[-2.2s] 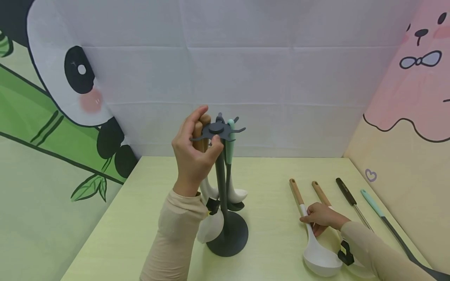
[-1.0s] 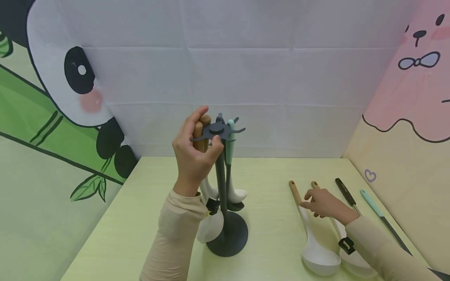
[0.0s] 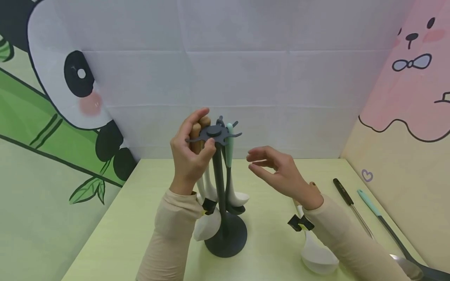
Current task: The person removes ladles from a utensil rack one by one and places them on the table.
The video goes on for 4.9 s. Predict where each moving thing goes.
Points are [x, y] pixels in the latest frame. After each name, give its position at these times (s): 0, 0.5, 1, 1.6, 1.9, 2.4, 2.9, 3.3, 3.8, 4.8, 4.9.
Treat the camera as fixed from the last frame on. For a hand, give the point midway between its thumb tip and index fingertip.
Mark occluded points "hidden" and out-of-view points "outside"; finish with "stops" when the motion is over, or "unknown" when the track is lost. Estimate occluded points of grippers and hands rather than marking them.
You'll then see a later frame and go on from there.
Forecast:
dark ladle with teal handle: [229, 173] [229, 173] [231, 175] [232, 174] [233, 172] [235, 172] [236, 172] [238, 175] [243, 185] [262, 195] [263, 196]
right hand: [244, 162] [228, 149] [222, 147] [222, 147] [226, 143] [229, 141] [232, 140] [233, 142] [234, 151] [247, 160] [248, 161]

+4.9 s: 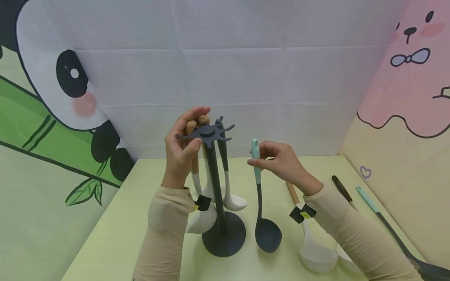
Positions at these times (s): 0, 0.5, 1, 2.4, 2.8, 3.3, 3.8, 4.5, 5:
dark ladle with teal handle: [259, 196] [266, 196] [273, 198] [279, 206] [278, 208] [278, 209] stops
right hand: [245, 160] [254, 159] [259, 157] [264, 164] [263, 167] [262, 169] [262, 171] [262, 172] [259, 173]

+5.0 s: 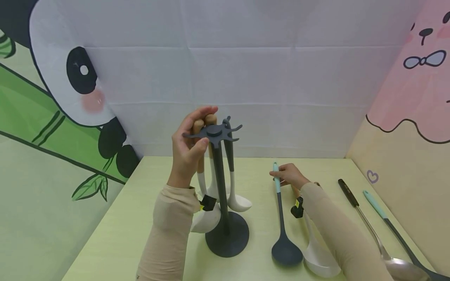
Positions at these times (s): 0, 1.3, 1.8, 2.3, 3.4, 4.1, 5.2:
dark ladle with teal handle: [281, 215] [282, 216] [281, 216] [281, 217] [280, 238] stops
left hand: [204, 122] [204, 123] [205, 122] [205, 123] [196, 128] [201, 131] [193, 128]
right hand: [264, 174] [269, 180] [268, 186] [268, 188] [266, 180] [229, 162] [220, 174]

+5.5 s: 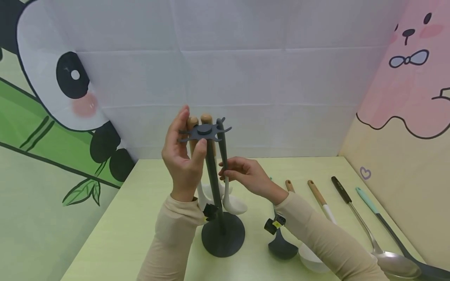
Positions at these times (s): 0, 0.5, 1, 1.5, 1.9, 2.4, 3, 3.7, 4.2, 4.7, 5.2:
white ladle with gray handle: [226, 169] [228, 169] [231, 169] [236, 168] [239, 166] [245, 165] [249, 166] [252, 169] [255, 172] [255, 177] [255, 183]
left hand: [187, 125] [188, 125] [188, 124] [187, 124] [186, 124] [186, 124] [186, 122] [181, 122] [179, 120] [177, 119] [174, 120]
right hand: [217, 170] [219, 170] [223, 170] [227, 168] [230, 166] [234, 165] [239, 164] [243, 166] [245, 169] [245, 172] [246, 177]

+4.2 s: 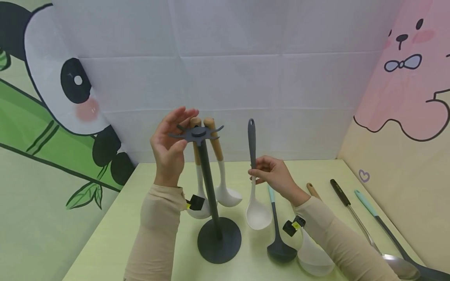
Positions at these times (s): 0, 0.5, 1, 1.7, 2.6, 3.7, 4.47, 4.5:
white ladle with gray handle: [254, 174] [254, 178] [254, 185] [253, 193] [253, 200] stops
right hand: [244, 171] [244, 174] [245, 179] [245, 188] [243, 194] stops

